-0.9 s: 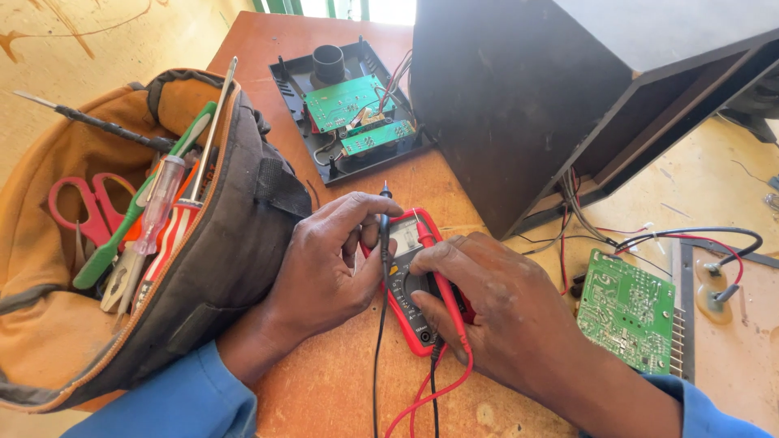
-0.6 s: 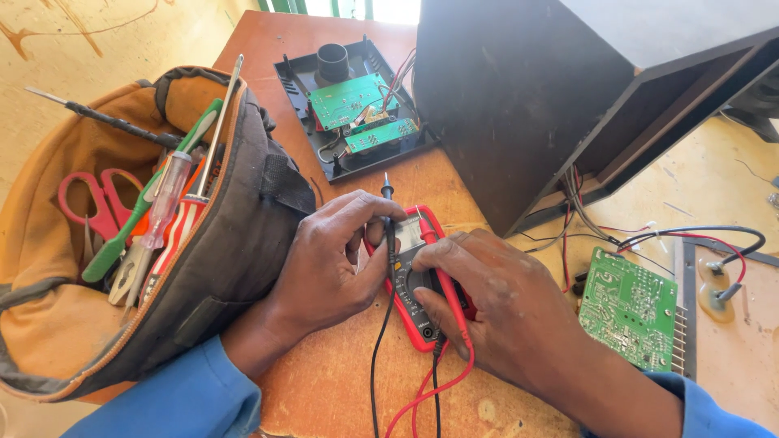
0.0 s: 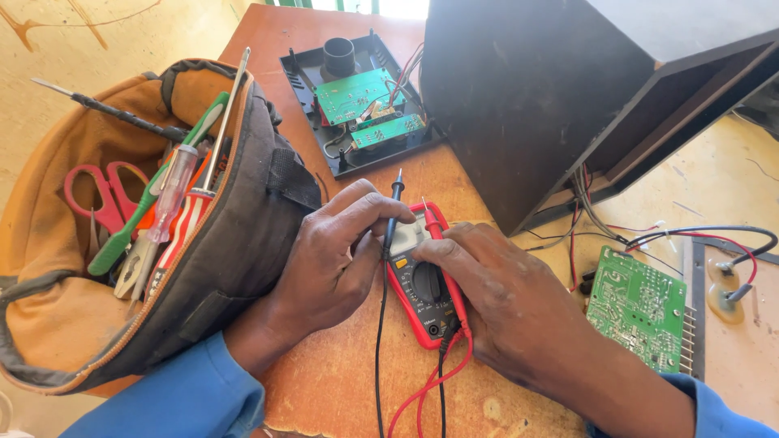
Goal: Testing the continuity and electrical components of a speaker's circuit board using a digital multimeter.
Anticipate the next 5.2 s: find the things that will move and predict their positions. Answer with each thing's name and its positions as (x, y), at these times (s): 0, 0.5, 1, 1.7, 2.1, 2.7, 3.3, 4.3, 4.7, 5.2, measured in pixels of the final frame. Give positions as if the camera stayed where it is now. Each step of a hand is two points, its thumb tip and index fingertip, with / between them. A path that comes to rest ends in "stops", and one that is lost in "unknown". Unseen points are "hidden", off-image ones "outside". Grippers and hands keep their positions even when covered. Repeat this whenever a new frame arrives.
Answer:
red test probe: (447, 268) (445, 266) (444, 266) (450, 269) (451, 272) (449, 272) (450, 284) (456, 284) (454, 283) (449, 277)
left hand: (378, 229)/(413, 222) (374, 232)/(411, 222) (378, 234)/(413, 228) (373, 246)/(400, 246) (361, 252)/(390, 250) (368, 252)/(392, 253) (369, 251)/(393, 251) (370, 253)/(394, 253) (374, 252)/(394, 255) (385, 269)/(398, 271)
right hand: (445, 288)/(417, 253) (443, 290)/(413, 250) (448, 293)/(415, 250) (427, 287)/(417, 253) (420, 294)/(417, 256) (424, 292)/(417, 263) (437, 291)/(426, 290) (436, 281)/(434, 292) (437, 282)/(421, 285) (438, 280)/(411, 278)

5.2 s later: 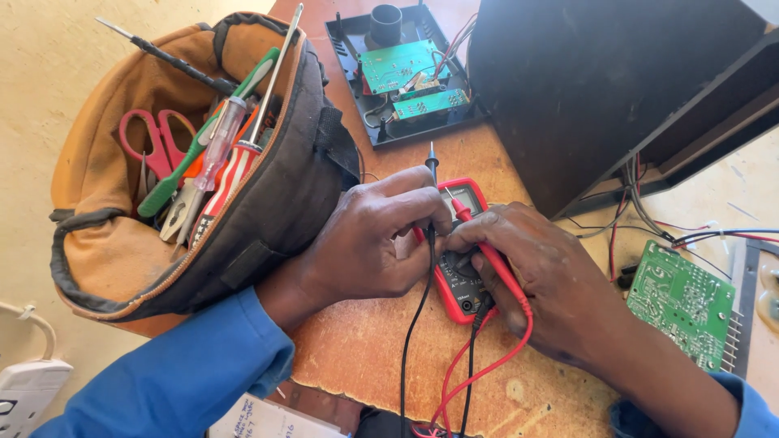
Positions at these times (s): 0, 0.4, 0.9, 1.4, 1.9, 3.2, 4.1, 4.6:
black test probe: (432, 192) (430, 194) (427, 196) (429, 192) (418, 204) (420, 212) stops
red test probe: (489, 252) (489, 250) (491, 254) (485, 259) (459, 265) (462, 265) stops
left hand: (425, 238)/(440, 239) (412, 252)/(438, 246) (416, 253)/(443, 239) (357, 401)/(347, 398) outside outside outside outside
right hand: (479, 253)/(449, 250) (475, 256)/(460, 245) (475, 262)/(460, 240) (463, 267)/(448, 231) (426, 288)/(422, 239) (423, 304)/(425, 234) (431, 300)/(428, 235) (430, 301)/(427, 233)

